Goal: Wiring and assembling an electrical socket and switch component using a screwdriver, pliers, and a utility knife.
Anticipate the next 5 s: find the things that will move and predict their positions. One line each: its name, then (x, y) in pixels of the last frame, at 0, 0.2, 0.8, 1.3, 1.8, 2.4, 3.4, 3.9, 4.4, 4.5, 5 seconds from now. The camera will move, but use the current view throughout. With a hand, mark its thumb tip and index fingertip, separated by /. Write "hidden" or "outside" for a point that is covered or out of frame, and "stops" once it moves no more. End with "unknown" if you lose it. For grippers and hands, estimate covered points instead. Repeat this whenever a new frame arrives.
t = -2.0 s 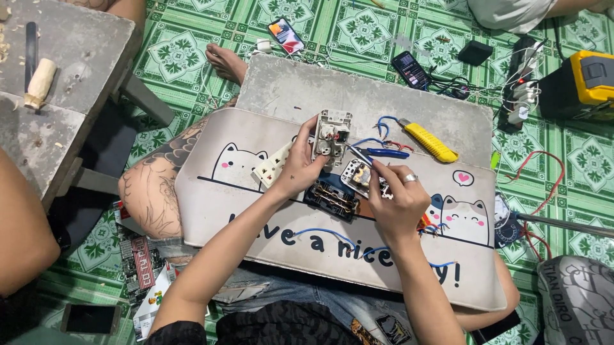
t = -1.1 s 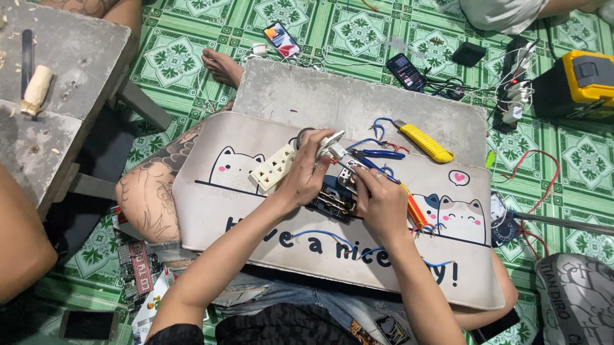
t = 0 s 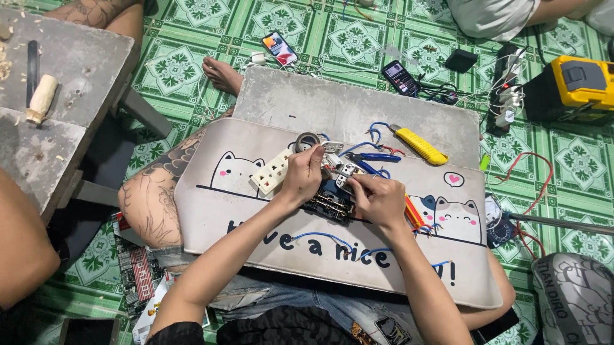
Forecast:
white socket and switch module: (329, 158) (331, 158) (331, 154) (321, 153) (327, 176) (334, 179) (334, 171) (338, 173) (335, 163) (335, 164) (341, 176)
slim grey metal hand tool: (343, 175) (345, 175) (350, 172) (362, 170) (358, 180) (363, 197) hidden hidden (390, 197) (389, 201) (381, 212)
left hand: (320, 147)/(323, 167) (320, 146)/(319, 169) (317, 148)/(339, 141) (296, 153)/(334, 141) (299, 176)/(343, 168) (337, 189)/(347, 170) (334, 174)/(345, 163) (330, 173)/(345, 163) (323, 168)/(344, 154) (325, 168)/(345, 154) (341, 182)/(352, 165)
right hand: (349, 179)/(351, 179) (352, 179)/(352, 180) (355, 176)/(357, 175) (369, 174)/(369, 171) (363, 178)/(361, 174) (368, 176)/(371, 187) (382, 172)/(379, 174) (409, 187)/(402, 185) (394, 196)/(401, 190) (390, 201)/(402, 193) (382, 212)/(396, 201)

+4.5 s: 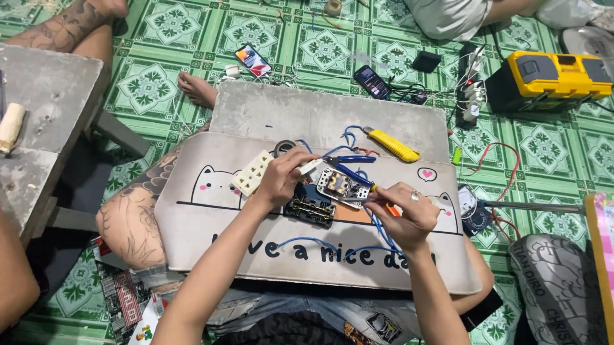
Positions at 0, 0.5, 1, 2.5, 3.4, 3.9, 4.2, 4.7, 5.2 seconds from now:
white socket and switch module: (309, 168) (316, 179) (322, 186) (293, 178) stops
slim grey metal hand tool: (363, 199) (356, 210) (343, 199) hidden hidden hidden hidden hidden hidden
left hand: (300, 173)/(320, 158) (316, 185)/(327, 167) (322, 181)/(329, 172) (342, 210)/(343, 204) (339, 210)/(344, 203) (340, 209)/(345, 200) (340, 207)/(345, 200) (341, 207)/(347, 200) (338, 205)/(339, 210)
right hand: (364, 199)/(373, 190) (358, 210)/(369, 198) (345, 191)/(346, 180) (329, 236)/(327, 212) (337, 238)/(330, 210) (340, 238)/(330, 206) (341, 238)/(331, 206) (341, 238)/(330, 205) (354, 232)/(334, 207)

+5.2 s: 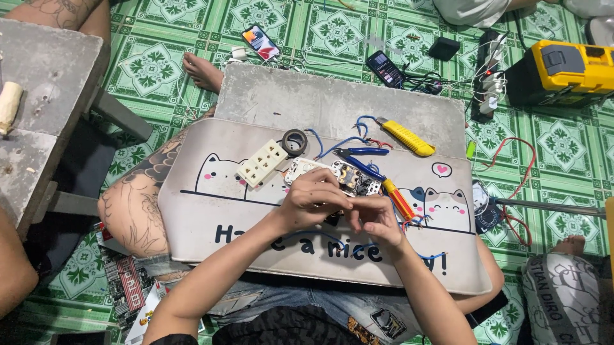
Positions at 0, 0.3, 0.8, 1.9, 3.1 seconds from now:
white socket and switch module: (302, 172) (302, 172) (323, 183) (325, 175) (347, 194)
slim grey metal hand tool: hidden hidden hidden (352, 189) (369, 199)
left hand: (350, 202)/(351, 208) (351, 199)/(348, 201) (331, 206)/(336, 173) (339, 193)/(341, 157) (354, 211)/(353, 188)
right hand: (363, 229)/(344, 202) (360, 209)/(347, 196) (344, 207)/(345, 204) (362, 186)/(354, 181) (389, 195)/(375, 196)

